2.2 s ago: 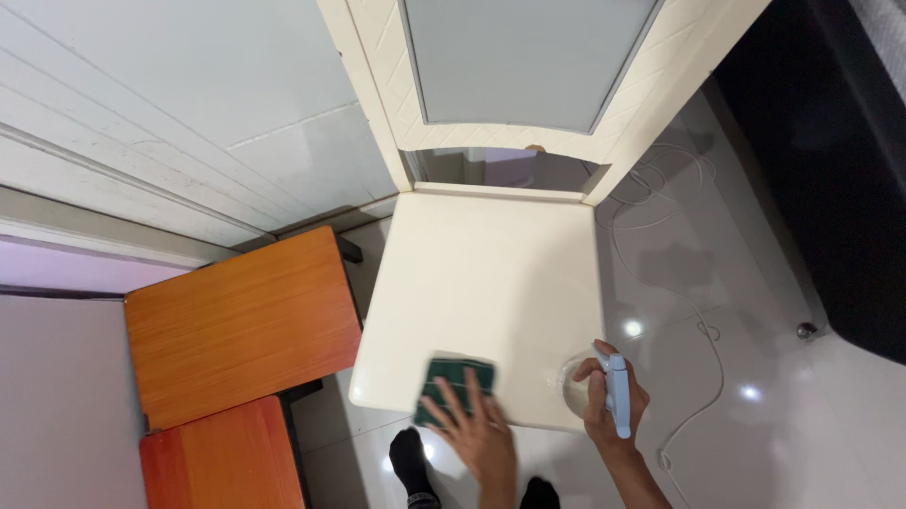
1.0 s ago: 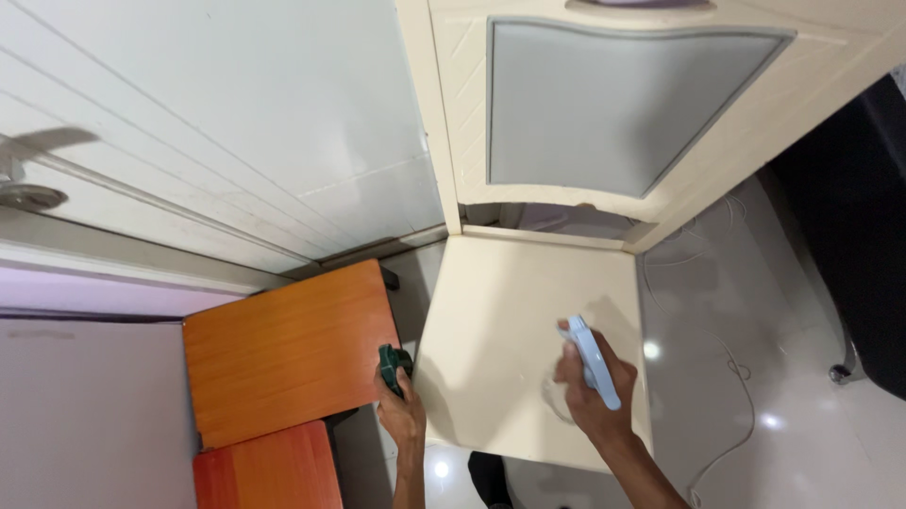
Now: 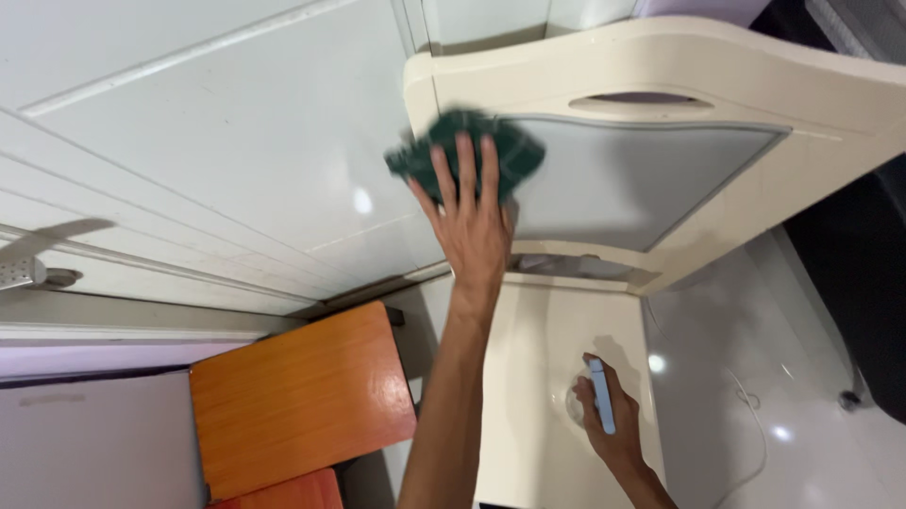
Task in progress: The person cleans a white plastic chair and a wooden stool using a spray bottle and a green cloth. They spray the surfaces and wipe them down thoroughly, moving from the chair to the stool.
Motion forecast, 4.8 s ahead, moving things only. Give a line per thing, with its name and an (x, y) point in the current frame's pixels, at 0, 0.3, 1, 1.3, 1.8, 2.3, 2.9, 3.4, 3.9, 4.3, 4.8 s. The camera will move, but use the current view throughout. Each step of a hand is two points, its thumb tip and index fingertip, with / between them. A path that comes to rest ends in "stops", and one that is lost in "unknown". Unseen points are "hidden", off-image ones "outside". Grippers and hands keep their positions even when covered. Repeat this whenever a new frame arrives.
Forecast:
green checked cloth: (467, 156) (466, 238) (473, 177) (461, 185) (470, 195) (479, 183) (478, 136) (490, 223) (685, 85) (565, 86) (702, 202)
clear spray bottle with blue trigger head: (595, 397) (600, 412) (590, 426) (594, 427) (592, 423) (594, 427) (587, 424) (592, 420) (587, 419) (592, 440) (623, 447)
left hand: (486, 196)/(488, 143) (479, 262)/(479, 218) (490, 223)/(489, 156) (478, 229)/(478, 161) (478, 228)/(489, 168) (495, 221)/(487, 165) (490, 185)/(488, 120) (514, 251)/(485, 204) (678, 139)/(747, 70) (612, 123)/(587, 57) (679, 230)/(750, 196)
right hand: (583, 381)/(588, 358) (591, 395)/(595, 373) (585, 415)/(589, 393) (588, 414)/(590, 393) (589, 413)/(589, 391) (591, 415)/(592, 393) (584, 413)/(584, 392) (589, 409)/(589, 388) (583, 409)/(581, 385) (587, 429)/(587, 408) (619, 427)/(616, 407)

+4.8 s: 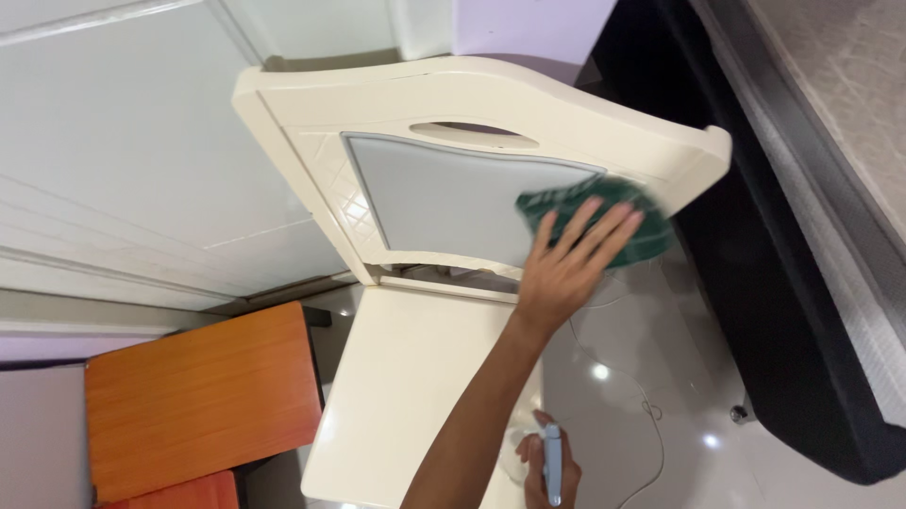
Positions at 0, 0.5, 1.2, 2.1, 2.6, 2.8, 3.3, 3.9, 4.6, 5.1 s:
green checked cloth: (595, 222) (616, 204) (663, 202) (602, 268) (552, 277) (529, 254) (270, 204) (218, 329) (280, 373) (244, 109)
clear spray bottle with blue trigger head: (541, 458) (587, 457) (602, 470) (611, 466) (576, 415) (548, 397) (413, 347) (281, 392) (240, 448) (288, 390)
left hand: (579, 247)/(630, 217) (610, 251)/(653, 198) (647, 246)/(685, 197) (609, 297)/(614, 255) (551, 304)/(567, 266) (526, 282)/(547, 242) (285, 237)/(259, 181) (207, 333)/(215, 311) (252, 386)/(251, 364) (304, 391)/(289, 356)
right hand: (538, 439)/(538, 419) (583, 429)/(584, 410) (589, 446)/(590, 424) (599, 440)/(598, 420) (572, 393)/(575, 371) (548, 378)/(552, 358) (423, 322)/(425, 300) (290, 379)/(303, 358) (302, 385)/(313, 387) (275, 156)/(190, 113)

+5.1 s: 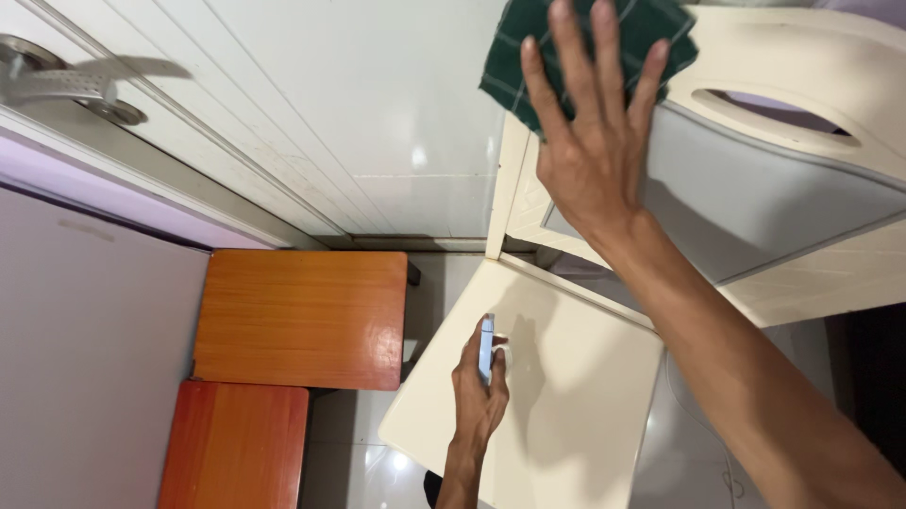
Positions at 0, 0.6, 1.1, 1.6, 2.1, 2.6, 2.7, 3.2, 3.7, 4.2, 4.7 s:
green checked cloth: (586, 54) outside outside outside outside outside outside outside outside outside outside
clear spray bottle with blue trigger head: (487, 352) (507, 338) (499, 299) (467, 199) (395, 143) (418, 113) (441, 73) (698, 90) (771, 35) (673, 171) (643, 231)
left hand: (498, 356)/(486, 317) (518, 336)/(493, 296) (513, 298)/(483, 248) (485, 198)/(458, 132) (430, 143)/(414, 81) (449, 98)/(426, 51) (476, 61)/(444, 21) (689, 63)/(624, 70) outside/(648, 3) (677, 172)/(597, 131) (658, 202)/(585, 155)
right hand: (582, 113)/(535, 51) (581, 88)/(544, 25) (590, 48)/outside (551, 47)/outside (579, 47)/outside (598, 45)/outside (589, 29)/outside (674, 74)/outside (704, 52)/outside (664, 29)/outside (682, 71)/outside

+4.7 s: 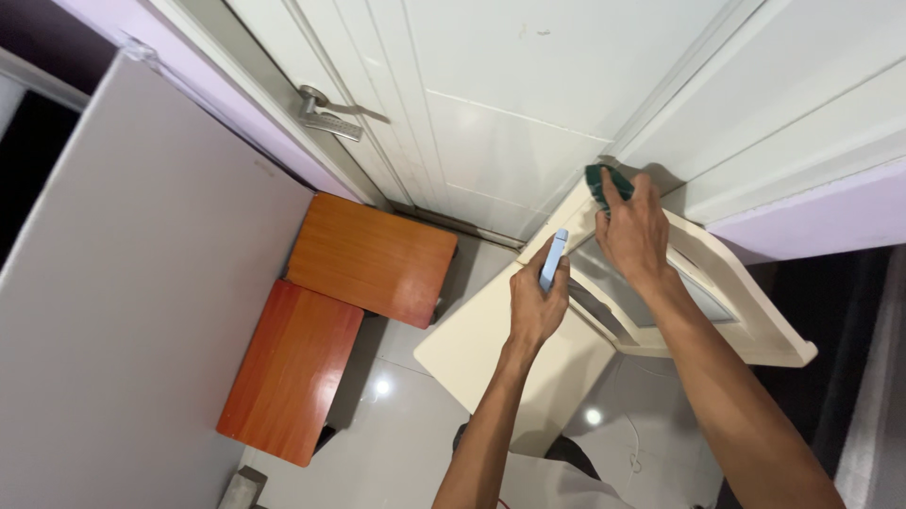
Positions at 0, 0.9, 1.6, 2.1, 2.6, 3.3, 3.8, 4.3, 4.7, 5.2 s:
green checked cloth: (607, 185) (577, 156) (591, 123) (594, 131) (592, 133) (565, 170) (574, 178) (556, 186) (551, 212) (506, 271)
clear spray bottle with blue trigger head: (553, 264) (549, 253) (572, 213) (583, 226) (579, 225) (548, 256) (543, 258) (534, 265) (515, 277) (478, 326)
left hand: (563, 259)/(553, 236) (551, 238)/(515, 211) (591, 204)/(554, 168) (593, 205)/(582, 195) (589, 203)/(580, 201) (554, 233)/(543, 228) (549, 234)/(538, 229) (540, 241)/(528, 235) (521, 255)/(512, 249) (483, 303)/(471, 296)
right hand: (601, 216)/(606, 172) (576, 188)/(578, 143) (592, 153)/(592, 111) (594, 164)/(595, 117) (597, 169)/(597, 119) (579, 184)/(571, 153) (587, 185)/(592, 175) (573, 200)/(572, 176) (550, 209)/(543, 183) (501, 257)/(483, 250)

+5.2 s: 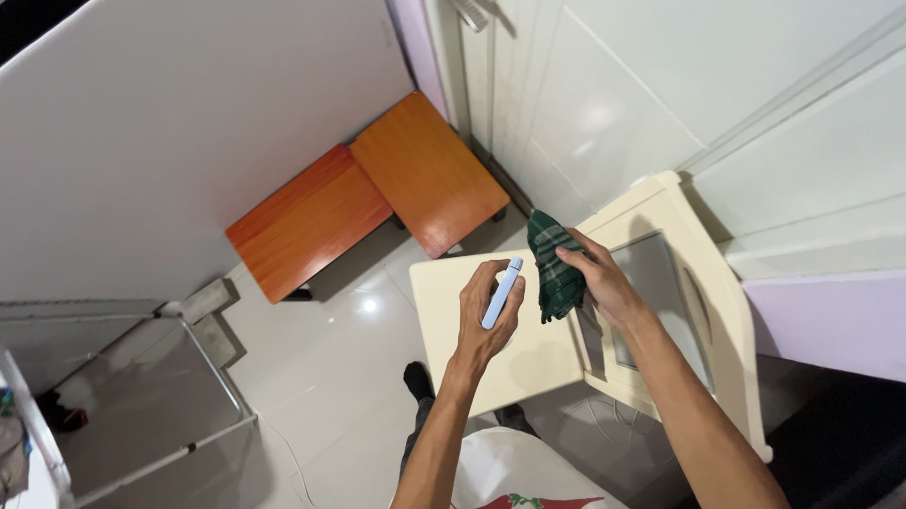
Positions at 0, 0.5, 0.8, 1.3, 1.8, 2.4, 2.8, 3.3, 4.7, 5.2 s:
green checked cloth: (555, 266) (484, 290) (412, 305) (282, 325) (214, 348) (250, 283) (305, 241) (339, 210) (333, 203) (327, 201)
clear spray bottle with blue trigger head: (503, 296) (436, 329) (365, 347) (227, 384) (159, 420) (192, 351) (247, 291) (288, 253) (268, 230) (265, 230)
left hand: (520, 278)/(513, 266) (450, 311)/(443, 296) (376, 328)/(373, 313) (234, 363)/(234, 347) (159, 398)/(169, 383) (192, 330)/(199, 323) (249, 279)/(251, 276) (294, 246)/(295, 244) (266, 217)/(266, 214) (265, 218)/(263, 214)
right hand: (560, 251)/(545, 235) (485, 276)/(475, 258) (412, 292)/(405, 272) (281, 314)/(279, 299) (207, 334)/(210, 321) (241, 268)/(248, 261) (297, 230)/(303, 233) (333, 201)/(337, 202) (344, 209)/(332, 201) (339, 209)/(328, 199)

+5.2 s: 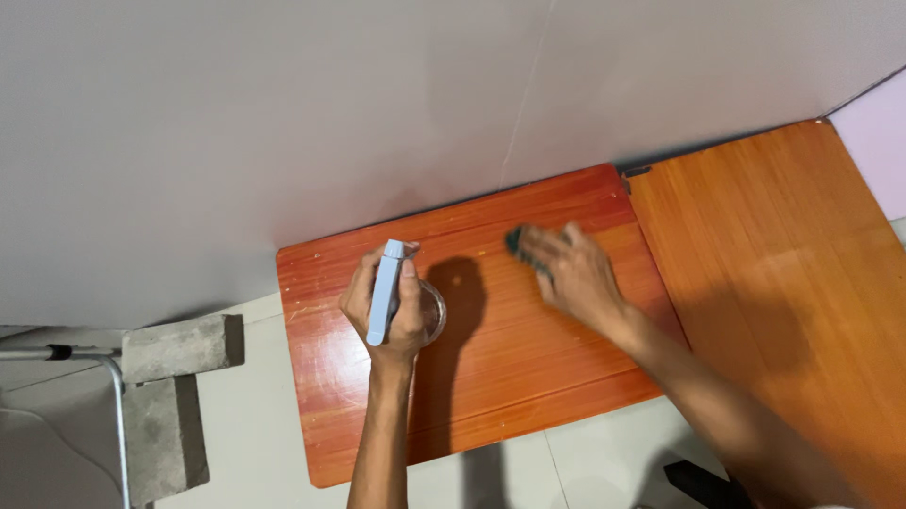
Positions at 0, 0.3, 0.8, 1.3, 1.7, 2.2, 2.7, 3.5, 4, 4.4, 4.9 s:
green checked cloth: (525, 246) (599, 216) (600, 209) (569, 229) (519, 255) (500, 240) (535, 208) (528, 220) (536, 209) (436, 258) (455, 215)
clear spray bottle with blue trigger head: (396, 298) (398, 298) (395, 298) (395, 299) (393, 299) (396, 299) (393, 303) (402, 286) (350, 365) (307, 347) (254, 306)
left hand: (408, 261)/(404, 245) (405, 262)/(401, 246) (402, 263)/(398, 246) (403, 263)/(401, 247) (402, 264)/(397, 245) (405, 263)/(401, 247) (399, 267)/(397, 249) (413, 248)/(412, 240) (386, 345)/(379, 340) (338, 317)/(337, 319) (267, 266)/(276, 267)
right hand: (549, 272)/(532, 242) (603, 234)/(599, 206) (604, 231)/(602, 203) (574, 241)/(576, 224) (539, 276)/(526, 255) (514, 264)/(504, 244) (531, 226)/(533, 214) (524, 241)/(517, 218) (534, 223)/(533, 205) (448, 278)/(438, 253) (456, 243)/(453, 222)

